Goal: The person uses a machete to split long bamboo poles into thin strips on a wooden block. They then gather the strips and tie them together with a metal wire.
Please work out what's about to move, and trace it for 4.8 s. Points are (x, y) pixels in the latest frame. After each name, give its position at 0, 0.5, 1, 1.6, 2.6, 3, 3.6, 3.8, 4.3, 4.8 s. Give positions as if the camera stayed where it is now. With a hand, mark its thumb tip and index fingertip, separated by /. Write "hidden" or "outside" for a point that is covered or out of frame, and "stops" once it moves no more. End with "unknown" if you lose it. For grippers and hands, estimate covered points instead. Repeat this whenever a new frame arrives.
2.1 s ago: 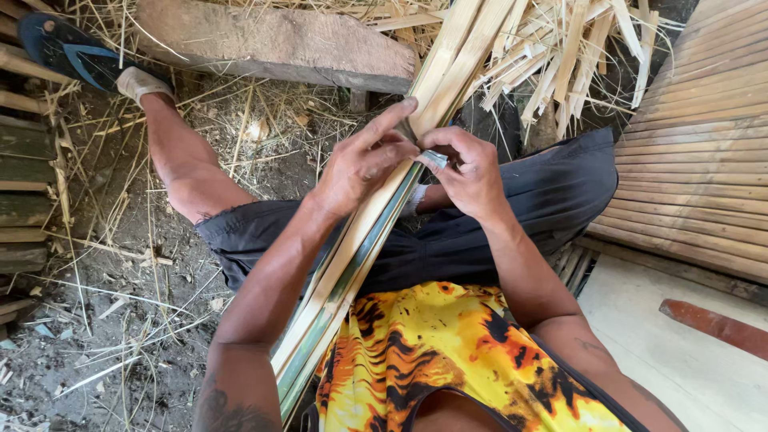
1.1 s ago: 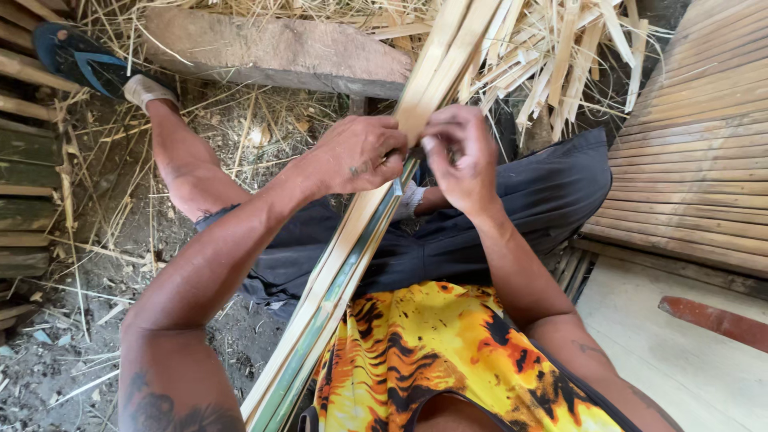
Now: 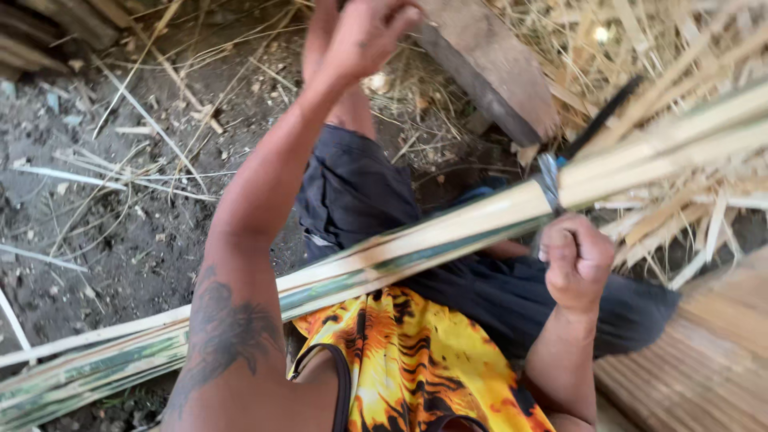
bundle of split bamboo strips: (420, 246) (335, 141) (335, 141) (335, 141) (583, 169) (538, 130) (516, 133) (502, 144) (488, 136) (450, 152)
gray metal tie wire: (550, 186) (573, 195) (573, 195) (573, 195) hidden hidden hidden hidden hidden hidden
left hand: (415, 20)/(415, 13) (274, 17)/(270, 4) outside (431, 207)/(449, 177) (601, 168)/(607, 60) (388, 224)/(391, 172) (373, 260)/(358, 181) (349, 272)/(335, 212) (474, 122)/(478, 115) (473, 130)/(460, 128)
right hand: (552, 228)/(546, 241) (453, 179)/(456, 173) (453, 165)/(456, 157) (472, 169)/(469, 154) (496, 197)/(486, 170) (657, 69)/(615, 50) (561, 111)/(521, 98) (549, 117)/(521, 108) (596, 79)/(563, 68) (524, 99)/(490, 95)

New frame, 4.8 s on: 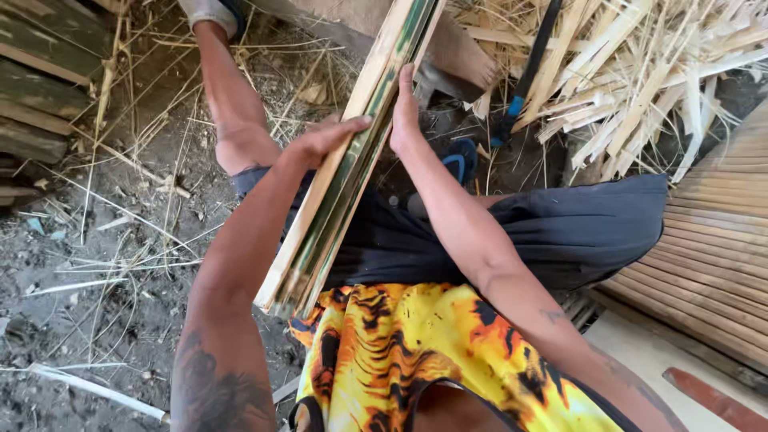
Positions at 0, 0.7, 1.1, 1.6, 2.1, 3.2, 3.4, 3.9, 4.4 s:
bundle of split bamboo strips: (354, 156) (337, 181) (343, 170) (364, 129) (371, 126) (384, 115) (383, 125) (351, 195) (361, 154)
left hand: (368, 125)/(364, 125) (345, 175)/(342, 153) (338, 188)/(336, 169) (343, 201)/(355, 204) (329, 184)/(341, 190) (337, 188)/(335, 186) (336, 183)/(335, 184) (316, 188)/(310, 177) (317, 167)/(322, 165)
right hand: (408, 72)/(382, 79) (359, 135)/(370, 130) (358, 155)/(367, 145) (379, 164)/(375, 166) (366, 193)/(357, 186) (307, 163)/(311, 152) (382, 118)/(384, 101) (378, 211)/(382, 213) (401, 220)/(409, 223)

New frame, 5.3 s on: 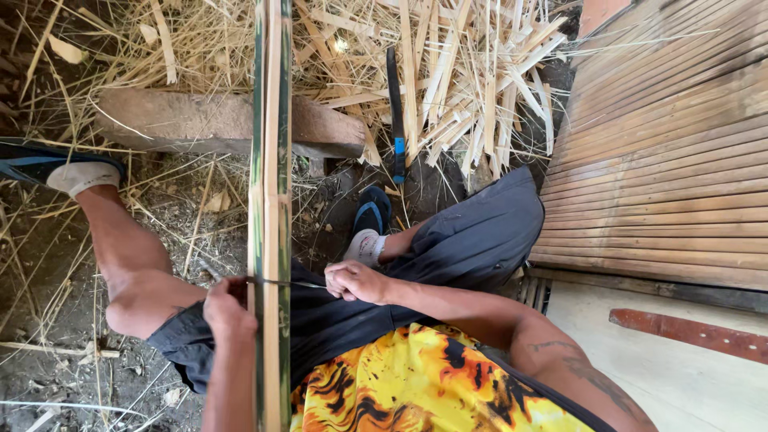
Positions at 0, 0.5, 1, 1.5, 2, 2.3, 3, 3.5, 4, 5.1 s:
bundle of split bamboo strips: (271, 216) (257, 208) (262, 302) (258, 304) (258, 305) (261, 266) (274, 236) (279, 240) (270, 262) (272, 300)
gray metal tie wire: (278, 283) (242, 277) (260, 270) (255, 272) (243, 267) (258, 277) (267, 279) (266, 278) (262, 299) (256, 283)
left hand: (224, 281)/(231, 278) (241, 284)/(244, 282) (249, 291)/(258, 280) (244, 282)/(239, 275) (241, 281)/(230, 272) (243, 279)/(241, 278) (252, 286)/(253, 284) (247, 283)/(256, 292) (243, 298)/(247, 307) (252, 292)/(243, 288)
right hand: (326, 279)/(338, 288) (237, 269)/(246, 268) (234, 260)/(243, 257) (237, 265)/(236, 261) (238, 252)/(239, 251) (246, 257)/(245, 251) (281, 287)/(292, 294) (287, 287)/(290, 286) (280, 304)/(287, 307) (268, 284)/(267, 277)

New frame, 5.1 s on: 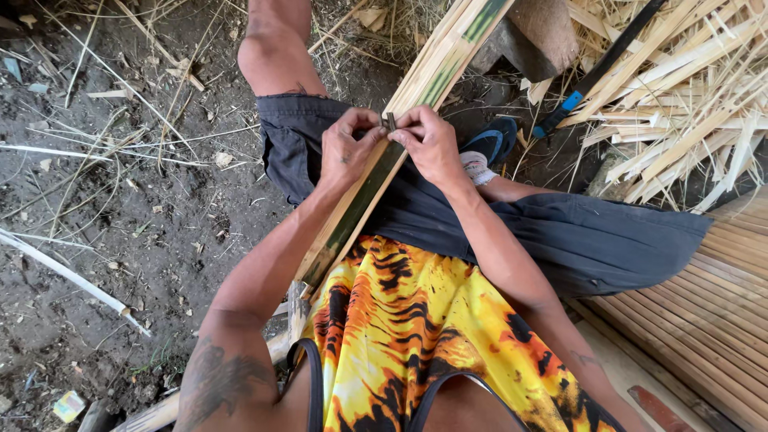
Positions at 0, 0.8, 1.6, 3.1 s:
bundle of split bamboo strips: (390, 150) (392, 151) (391, 143) outside
gray metal tie wire: (389, 124) (403, 129) (392, 131) outside
left hand: (380, 129)/(375, 119) (386, 134)/(395, 125) (387, 130)/(394, 134) outside
right hand: (397, 133)/(402, 125) (403, 126)/(403, 121) (393, 143)/(408, 141) outside

